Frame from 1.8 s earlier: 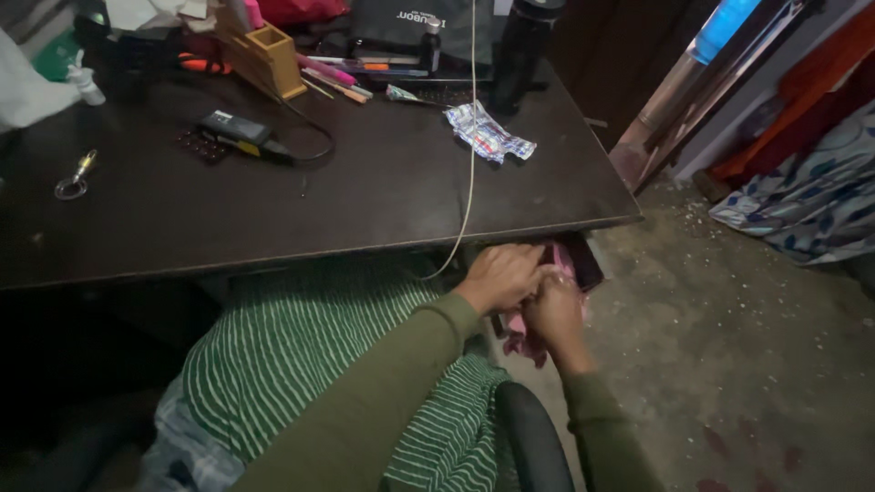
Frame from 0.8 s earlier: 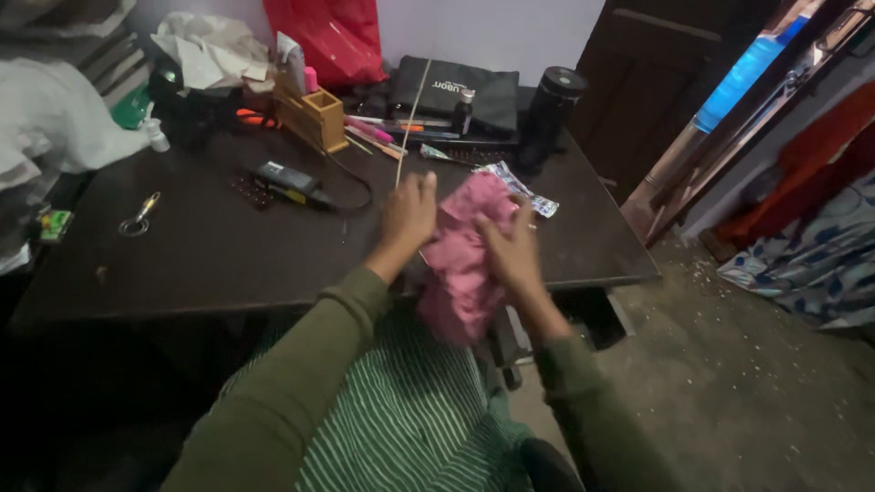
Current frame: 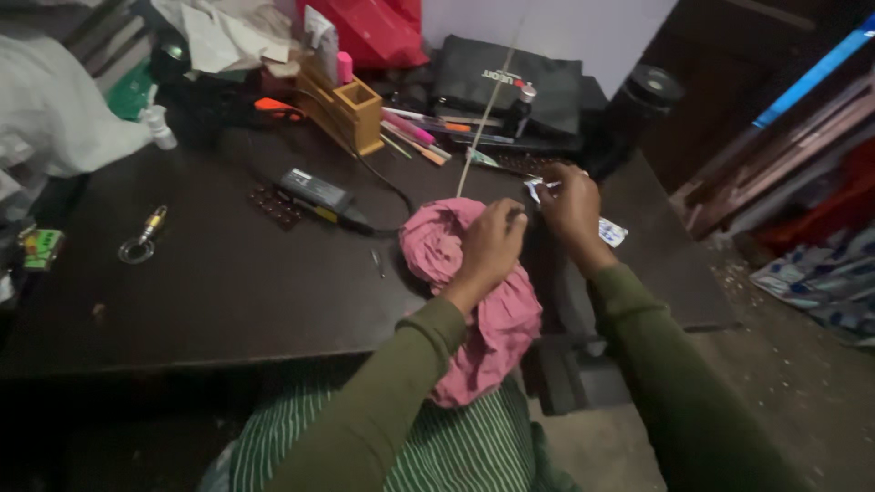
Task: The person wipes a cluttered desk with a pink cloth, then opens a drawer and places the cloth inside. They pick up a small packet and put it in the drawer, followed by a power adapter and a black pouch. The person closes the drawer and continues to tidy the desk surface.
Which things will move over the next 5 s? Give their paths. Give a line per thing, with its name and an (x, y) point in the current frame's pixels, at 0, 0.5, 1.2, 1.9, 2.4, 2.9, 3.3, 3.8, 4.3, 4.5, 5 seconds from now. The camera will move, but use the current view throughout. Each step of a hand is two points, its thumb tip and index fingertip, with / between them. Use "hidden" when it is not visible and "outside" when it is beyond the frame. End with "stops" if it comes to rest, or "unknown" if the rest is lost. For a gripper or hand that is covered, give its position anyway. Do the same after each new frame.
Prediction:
silver foil medicine strips: (574, 212) (561, 210) (561, 210) (561, 210) (561, 210) (554, 225) (567, 225) (574, 229) (647, 378) (637, 370) (631, 336)
dark red pill blister pack: (526, 161) hidden hidden hidden (496, 184) (499, 187) (491, 182) (505, 186) (625, 195) (674, 267) (634, 348)
left hand: (521, 214)/(518, 207) (508, 210)/(508, 208) (494, 205)/(499, 200) (496, 200)/(498, 196) (500, 192)/(497, 194) (499, 200)/(490, 195) (499, 202)/(477, 167) (508, 202)/(492, 184) (615, 213)/(613, 189) (657, 281)/(657, 253) (622, 352)/(626, 321)
right hand: (537, 188)/(541, 172) (507, 174)/(519, 165) (519, 165)/(522, 161) (522, 176)/(521, 167) (509, 213)/(507, 200) (569, 254)/(589, 211) (579, 221)/(586, 202) (584, 220)/(608, 199) (658, 373)/(675, 377) (641, 375)/(646, 379) (618, 346)/(616, 343)

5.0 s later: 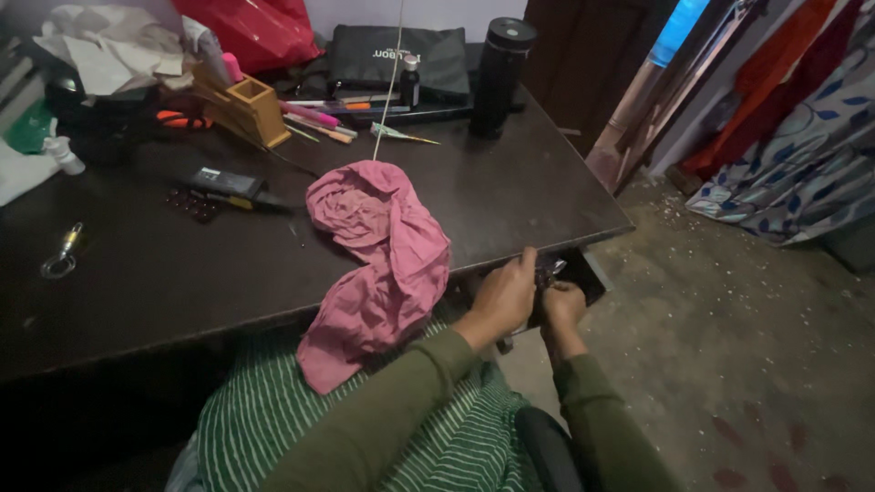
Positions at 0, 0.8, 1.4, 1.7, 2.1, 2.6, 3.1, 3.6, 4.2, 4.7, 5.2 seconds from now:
left hand: (530, 284)/(530, 255) (524, 301)/(522, 297) (521, 301)/(517, 292) (516, 301)/(514, 290) (534, 260)/(530, 253) (433, 148)/(423, 123) (415, 152)/(413, 128) (412, 155)/(410, 143) (564, 260)/(563, 257) (495, 251)/(498, 235) (316, 241)/(308, 214)
right hand: (548, 287)/(548, 285) (534, 280)/(554, 274) (532, 274)/(541, 275) (542, 269)/(558, 271) (568, 255)/(576, 255) (559, 239)/(562, 233) (543, 231)/(544, 219) (529, 234)/(524, 215) (559, 249)/(543, 252) (549, 253)/(538, 253) (546, 252)/(551, 247)

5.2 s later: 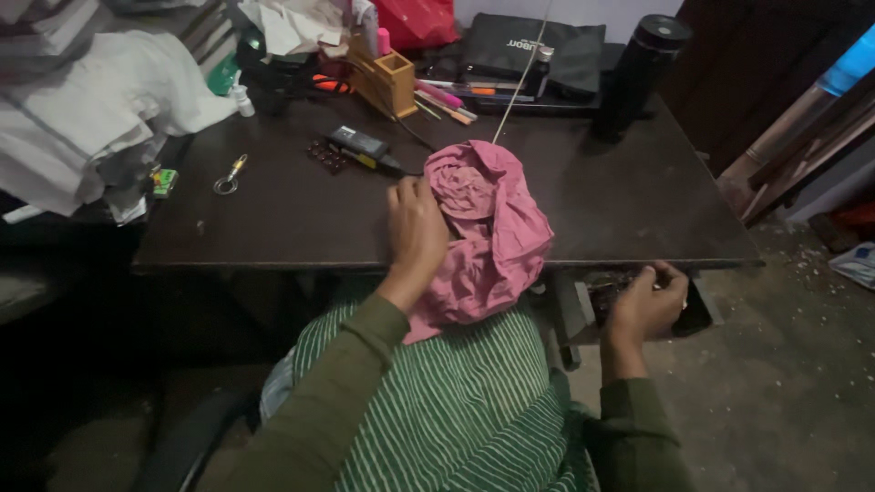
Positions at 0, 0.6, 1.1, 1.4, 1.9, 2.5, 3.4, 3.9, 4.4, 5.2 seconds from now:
dark red pill blister pack: (325, 156) (328, 152) (336, 186) (361, 197) (356, 207) (633, 280) (663, 284) (648, 289) (632, 295) hidden
left hand: (431, 208)/(429, 183) (367, 180)/(365, 161) (372, 190)/(370, 184) (395, 207)/(398, 193) (392, 203)/(395, 189) (638, 259)/(634, 248) (649, 303)/(669, 291) (631, 312)/(644, 295) (596, 332)/(617, 255) (587, 302)/(601, 246)
right hand: (651, 268)/(657, 265) (583, 249)/(587, 240) (580, 250)/(584, 242) (580, 254)/(584, 244) (591, 259)/(596, 250) (657, 262)/(651, 258) (679, 289)/(663, 275) (681, 272)/(670, 259) (710, 308)/(721, 312) (698, 304)/(695, 304)

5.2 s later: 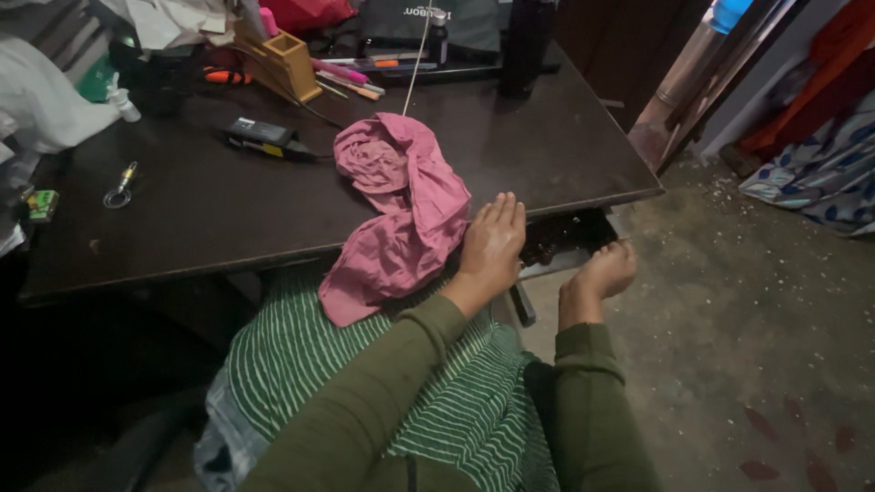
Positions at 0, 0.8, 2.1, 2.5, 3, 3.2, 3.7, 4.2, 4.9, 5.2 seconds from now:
pink cloth: (405, 210) (405, 210) (405, 210) (405, 210) (405, 210) (391, 198) (445, 212) (540, 185) (530, 213) (499, 219)
desk drawer: (563, 243) (557, 234) (555, 215) (560, 212) (554, 237) (554, 237) (554, 237) hidden hidden hidden
thin white cable: (417, 61) (417, 61) (417, 61) (417, 61) (417, 61) (417, 61) (417, 61) (417, 61) (416, 44) (439, 29)
left hand: (514, 259)/(518, 203) (506, 243)/(517, 205) (514, 214)/(523, 200) (520, 212)/(525, 199) (513, 230)/(529, 202) (466, 203)/(459, 164) (476, 157)/(474, 141) (438, 186)/(434, 171) (456, 184)/(453, 169) (443, 186)/(439, 162)
right hand: (615, 244)/(614, 245) (607, 238)/(614, 230) (567, 228)/(562, 218) (563, 222)/(559, 211) (575, 238)/(569, 235) (607, 239)/(611, 235) (460, 215)/(492, 157) (576, 146)/(593, 133) (527, 203)/(544, 191) (501, 198)/(518, 194)

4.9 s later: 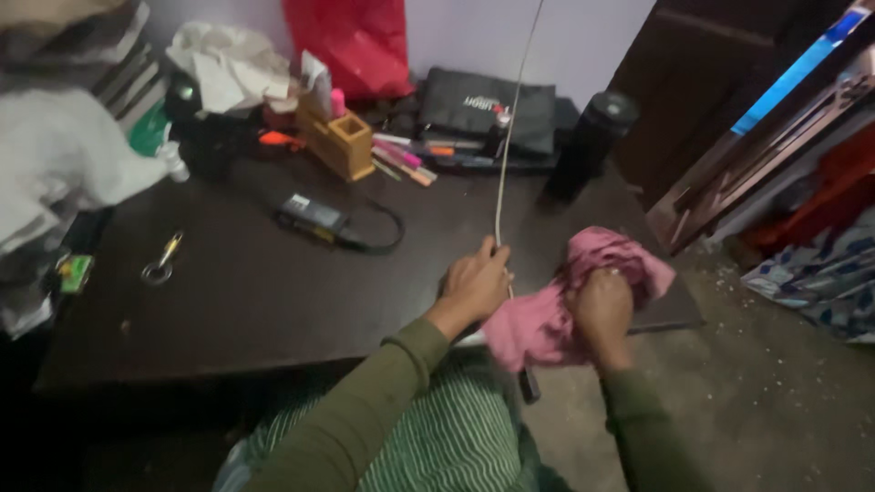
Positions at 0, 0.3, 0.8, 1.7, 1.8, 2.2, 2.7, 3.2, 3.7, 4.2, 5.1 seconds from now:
pink cloth: (574, 301) (546, 301) (575, 276) (480, 246) stops
thin white cable: (505, 157) (520, 135) (517, 151) (451, 91) (488, 96) (674, 48) (605, 11) stops
small dark medicine bottle: (496, 135) (496, 135) (496, 135) (496, 135) (496, 135) (496, 135) (496, 135) (496, 135) (503, 130) (536, 166) (614, 345)
left hand: (510, 273)/(506, 256) (491, 268)/(488, 243) (468, 266)/(464, 262) (470, 155)/(468, 155) (503, 148)/(502, 144) (550, 177)/(555, 159) (523, 227)/(526, 197) (494, 257)/(494, 228) (519, 162)/(515, 119) (540, 183)/(538, 150) (605, 341)/(615, 319)
right hand: (570, 289)/(589, 279) (549, 286)/(564, 280) (568, 262)/(596, 254) (498, 222)/(499, 226) (509, 212)/(506, 205) (747, 140)/(738, 139) (658, 209)/(669, 203) (540, 234)/(556, 217) (539, 230)/(552, 210) (542, 229)/(548, 212) (586, 350)/(607, 340)

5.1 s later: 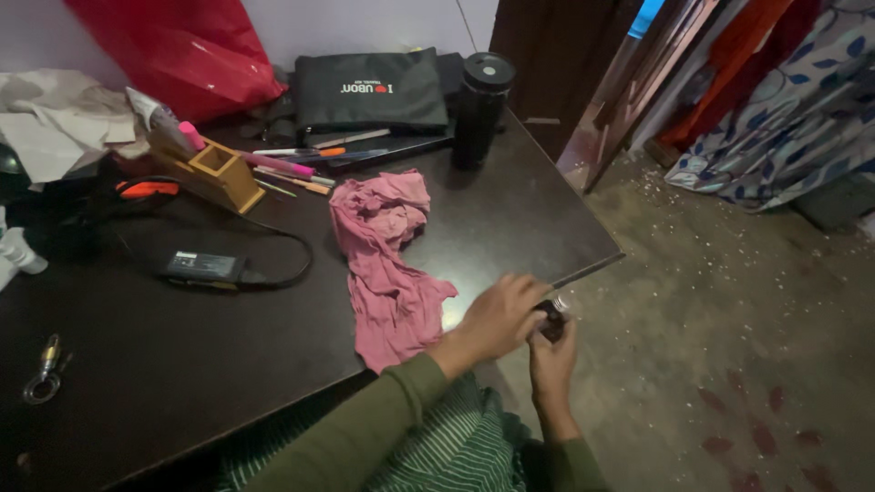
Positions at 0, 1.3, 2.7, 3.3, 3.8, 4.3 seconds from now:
small dark medicine bottle: (551, 318) (535, 311) hidden hidden hidden hidden
left hand: (541, 319)/(545, 296) (512, 315)/(518, 295) (513, 316)/(517, 294) (514, 315)/(515, 296) stops
right hand: (531, 323)/(549, 306) (528, 305)/(535, 294) (500, 299)/(501, 292) (511, 308)/(518, 299) (502, 306)/(504, 302) (543, 288)/(552, 285)

